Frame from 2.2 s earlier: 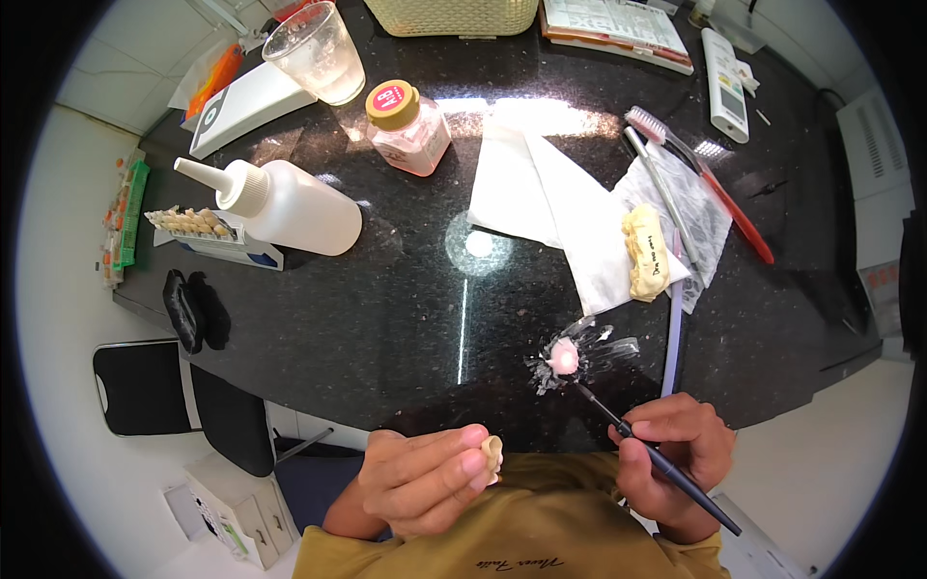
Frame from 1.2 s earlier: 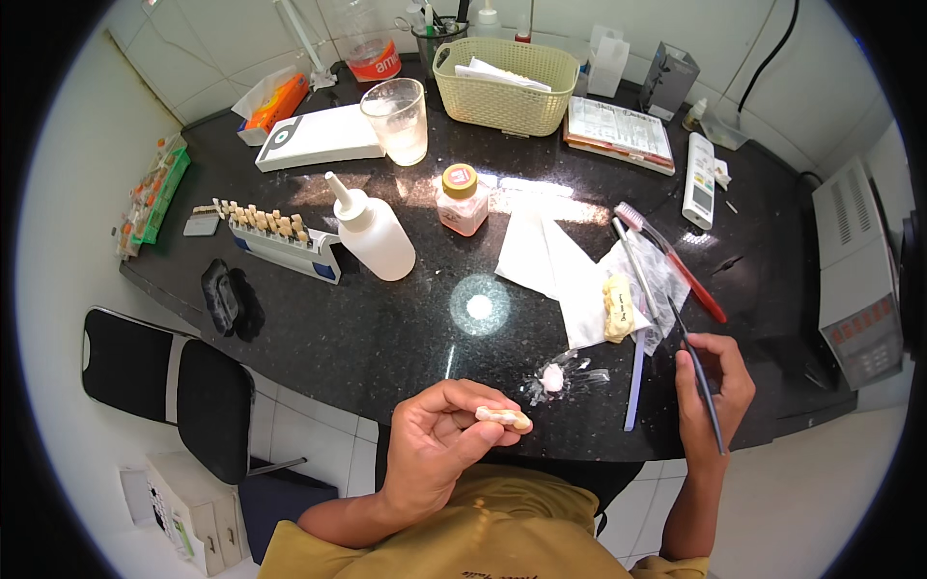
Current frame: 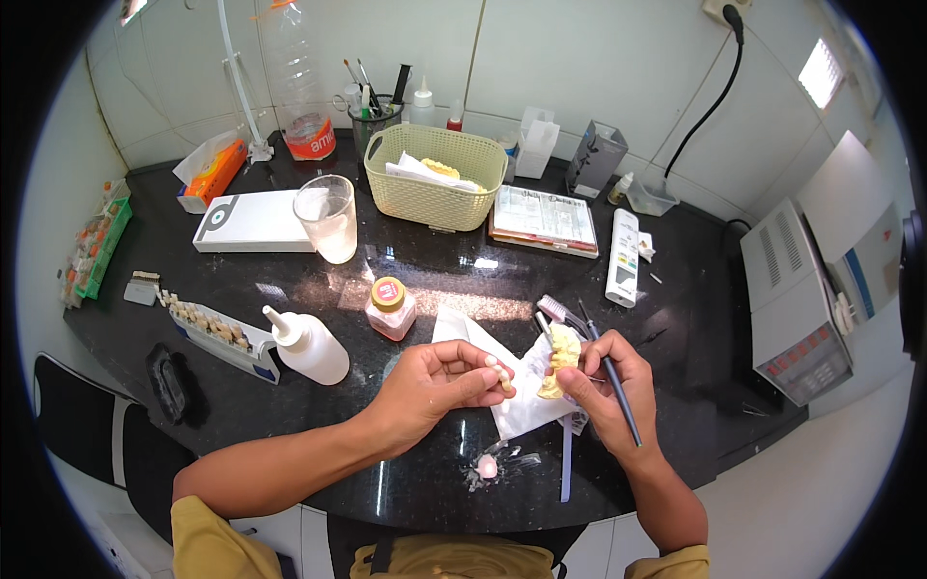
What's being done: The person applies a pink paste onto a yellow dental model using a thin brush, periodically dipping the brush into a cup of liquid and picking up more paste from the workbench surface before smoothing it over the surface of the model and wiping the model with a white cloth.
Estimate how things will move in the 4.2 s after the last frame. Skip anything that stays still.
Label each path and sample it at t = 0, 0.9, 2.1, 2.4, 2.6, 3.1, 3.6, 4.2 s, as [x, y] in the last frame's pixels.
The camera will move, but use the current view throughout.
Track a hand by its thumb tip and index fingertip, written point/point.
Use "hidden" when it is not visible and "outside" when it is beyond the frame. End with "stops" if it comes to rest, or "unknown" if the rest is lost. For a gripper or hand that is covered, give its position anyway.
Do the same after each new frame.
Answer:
thin dark-handled brush: [613, 376] [583, 399] [584, 405] [585, 404] [584, 405] stops
yellow dental model: [561, 360] [525, 396] [530, 409] [531, 407] [530, 407] [527, 411] stops
small dental bridge: [500, 373] [507, 409] [507, 418] [509, 419] [509, 419] [512, 418] stops
left hand: [491, 374]/[495, 371] [497, 411]/[503, 404] [496, 429]/[508, 415] [496, 431]/[510, 416] [497, 431]/[510, 416] [499, 429]/[511, 416] [498, 425]/[506, 414] [498, 420]/[504, 405]
right hand: [561, 372]/[585, 374] [525, 425]/[555, 409] [515, 452]/[555, 424] [514, 452]/[556, 424] [513, 454]/[555, 427] [520, 445]/[551, 423] stops

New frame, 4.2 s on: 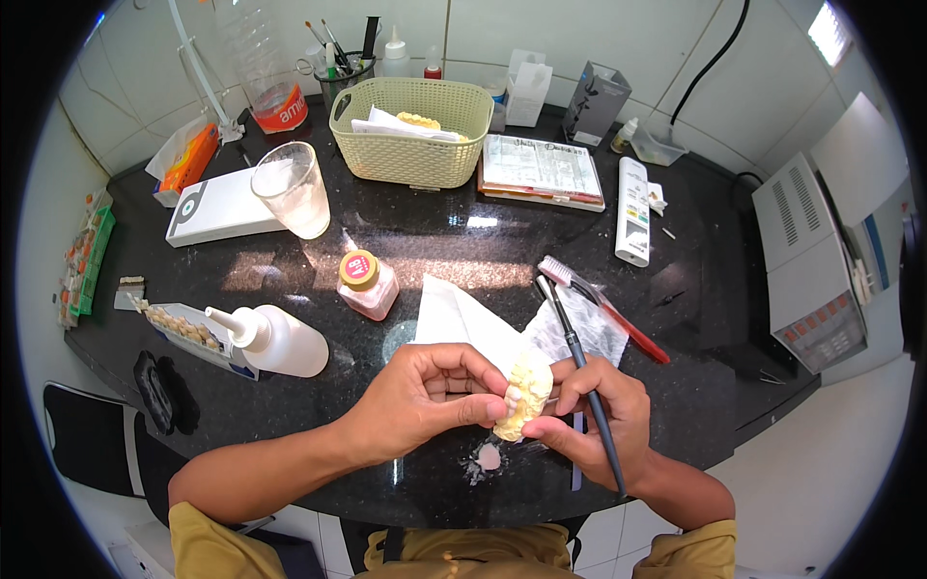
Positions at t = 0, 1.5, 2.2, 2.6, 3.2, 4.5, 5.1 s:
thin dark-handled brush: [589, 388] [593, 388] [592, 388] [618, 386] [664, 397] [652, 450] [322, 97]
yellow dental model: [524, 397] [530, 397] [528, 396] [553, 376] [540, 343] stops
small dental bridge: [513, 397] [515, 403] [514, 402] [510, 399] [511, 459] [509, 437] [374, 459]
left hand: [499, 408]/[506, 388] [501, 415]/[509, 397] [499, 411]/[507, 397] [501, 412]/[504, 392] [499, 451]/[509, 443] [492, 437]/[504, 419] [381, 465]/[365, 455]
right hand: [523, 429]/[558, 406] [519, 438]/[563, 414] [522, 434]/[558, 413] [552, 404]/[584, 394] [643, 409]/[645, 382] [637, 455]/[652, 432] [297, 132]/[329, 128]

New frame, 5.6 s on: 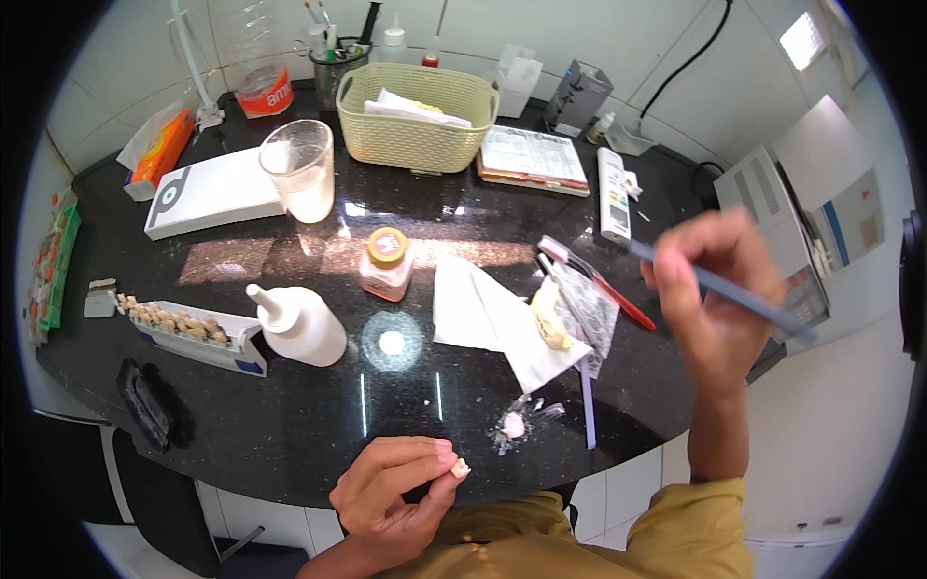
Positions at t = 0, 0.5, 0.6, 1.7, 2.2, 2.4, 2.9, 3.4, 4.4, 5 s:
thin dark-handled brush: [705, 278] [663, 429] [631, 485] [574, 499] [576, 498] [591, 499] [638, 366] [570, 314] [597, 313] [580, 319]
yellow dental model: [547, 314] [547, 314] [547, 314] [547, 314] [547, 314] [547, 314] [547, 314] [545, 309] [562, 296] [556, 294]
small dental bridge: [461, 468] [499, 454] [499, 454] [496, 458] [496, 458] [496, 458] [477, 469] [516, 365] [524, 301] [517, 293]
white tissue: [500, 320] [500, 320] [500, 320] [500, 320] [500, 320] [500, 320] [500, 320] [500, 320] [562, 347] [599, 363]
left hand: [460, 465]/[450, 456] [480, 455]/[492, 450] [480, 454]/[493, 449] [489, 461]/[493, 452] [490, 461]/[493, 453] [486, 459]/[491, 452] [487, 473]/[463, 466] [511, 370]/[501, 359] [513, 295]/[515, 289] [505, 292]/[511, 286]
right hand: [654, 253]/[667, 246] [651, 428]/[653, 415] [604, 486]/[613, 469] [547, 509]/[573, 493] [548, 509]/[575, 492] [567, 510]/[590, 491] [626, 354]/[632, 341] [538, 338]/[564, 311] [571, 325]/[589, 313] [563, 320]/[578, 312]

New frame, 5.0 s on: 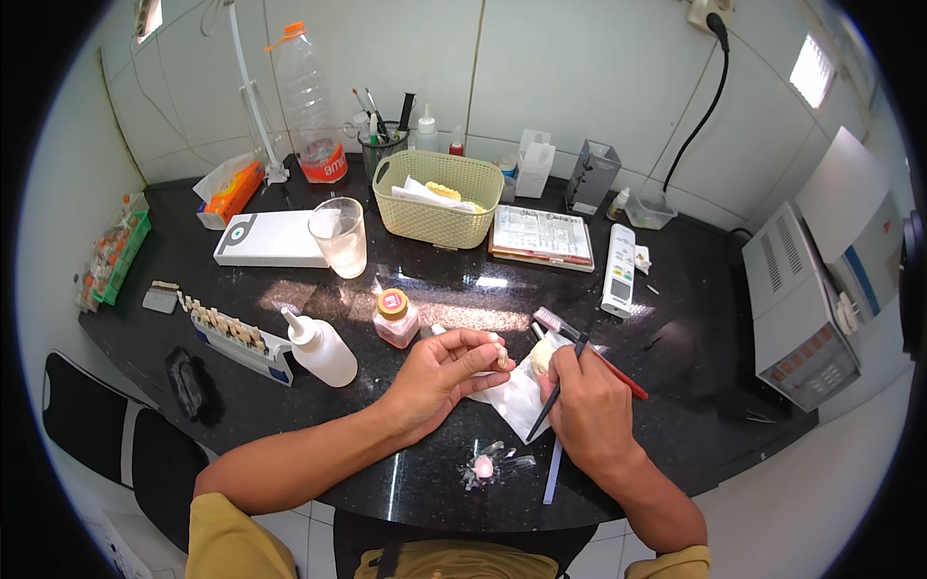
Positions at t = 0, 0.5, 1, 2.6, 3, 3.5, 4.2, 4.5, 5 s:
thin dark-handled brush: [562, 381] [578, 373] [600, 369] [580, 389] [582, 391] [581, 390] [580, 393] [580, 393] [578, 401]
yellow dental model: [543, 358] [552, 351] [549, 348] [525, 365] [526, 367] [526, 367] [527, 370] [528, 369] [527, 380]
small dental bridge: [500, 352] [499, 352] [508, 361] [514, 370] [516, 372] stops
left hand: [488, 350]/[496, 346] [490, 350]/[498, 345] [495, 355]/[502, 353] [506, 375]/[511, 372] [506, 377]/[514, 373] [506, 378]/[512, 374] [506, 376]/[516, 372] [509, 378]/[516, 370] [506, 381]/[512, 377]
right hand: [548, 381]/[559, 374] [571, 371]/[578, 368] [550, 371]/[587, 357] [525, 396]/[570, 380] [528, 398]/[571, 379] [528, 397]/[570, 380] [530, 394]/[566, 387] [529, 394]/[564, 388] [524, 406]/[561, 399]

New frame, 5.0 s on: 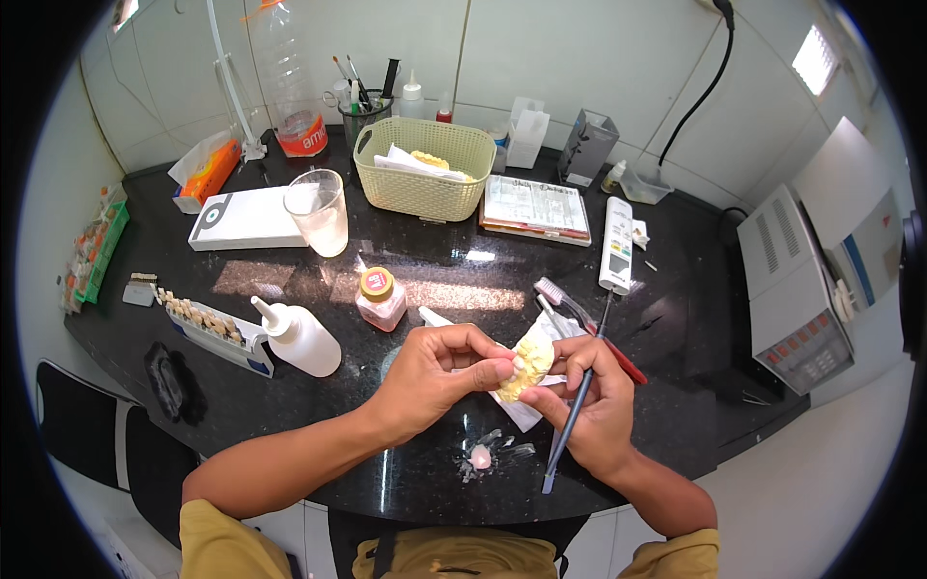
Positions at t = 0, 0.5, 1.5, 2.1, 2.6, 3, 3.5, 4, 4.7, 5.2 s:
thin dark-handled brush: [582, 386] [584, 376] [603, 400] [630, 404] [631, 406] [637, 403] [627, 405] [626, 403] [479, 173] [343, 128]
yellow dental model: [527, 365] [524, 362] [531, 388] [536, 409] [535, 408] [531, 408] [528, 411] [527, 410] [382, 469] [405, 472]
left hand: [505, 366]/[511, 361] [505, 371]/[511, 362] [519, 406]/[521, 362] [513, 421]/[532, 383] [519, 422]/[523, 393] [516, 419]/[518, 390] [514, 424]/[520, 390] [520, 424]/[532, 381] [396, 477]/[365, 455] [412, 481]/[380, 458]
right hand: [524, 392]/[564, 384] [533, 385]/[567, 378] [529, 408]/[583, 405] [526, 431]/[583, 423] [527, 431]/[582, 419] [530, 426]/[587, 420] [527, 430]/[585, 419] [529, 430]/[588, 421] [431, 177]/[427, 169] [322, 174]/[354, 166]

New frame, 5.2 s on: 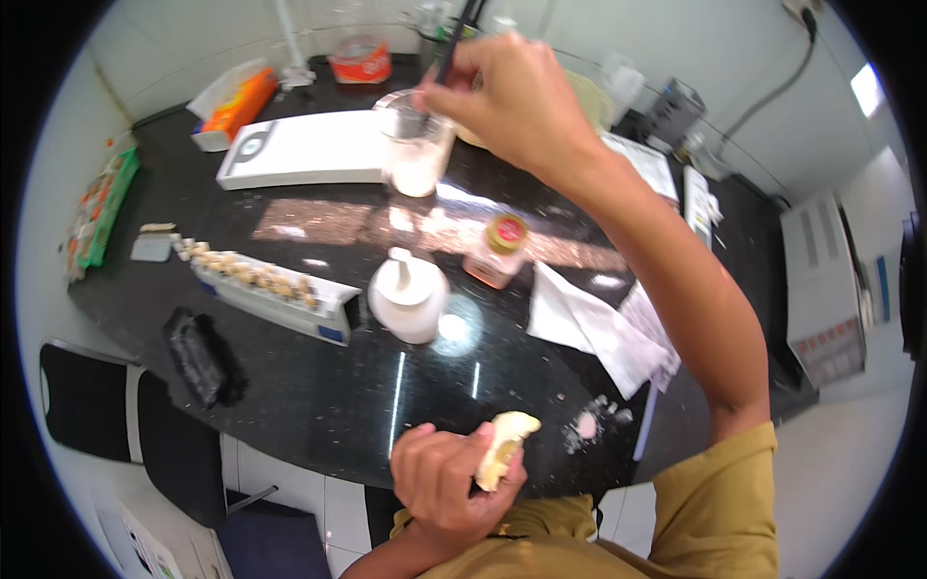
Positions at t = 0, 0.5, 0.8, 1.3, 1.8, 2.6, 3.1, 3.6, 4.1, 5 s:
thin dark-handled brush: [452, 46] [710, 374] [691, 372] [654, 474] [667, 470] [646, 468] [651, 469] [652, 477] [648, 478] [627, 488]
yellow dental model: [504, 447] [554, 460] [540, 450] [546, 454] [545, 454] [538, 458] [535, 458] [541, 459] [541, 461] [549, 459]
left hand: [505, 454]/[483, 435] [544, 469]/[543, 444] [536, 457]/[532, 435] [537, 462]/[536, 437] [538, 462]/[533, 437] [534, 468]/[520, 439] [532, 468]/[520, 438] [532, 470]/[524, 439] [531, 472]/[526, 442] [546, 469]/[530, 449]
right hand: [422, 97]/[457, 93] [688, 359]/[693, 352] [674, 363]/[682, 350] [626, 490]/[629, 475] [652, 471]/[643, 458] [613, 469]/[628, 453] [624, 469]/[639, 455] [621, 472]/[638, 462] [616, 475]/[633, 464] [608, 498]/[627, 481]

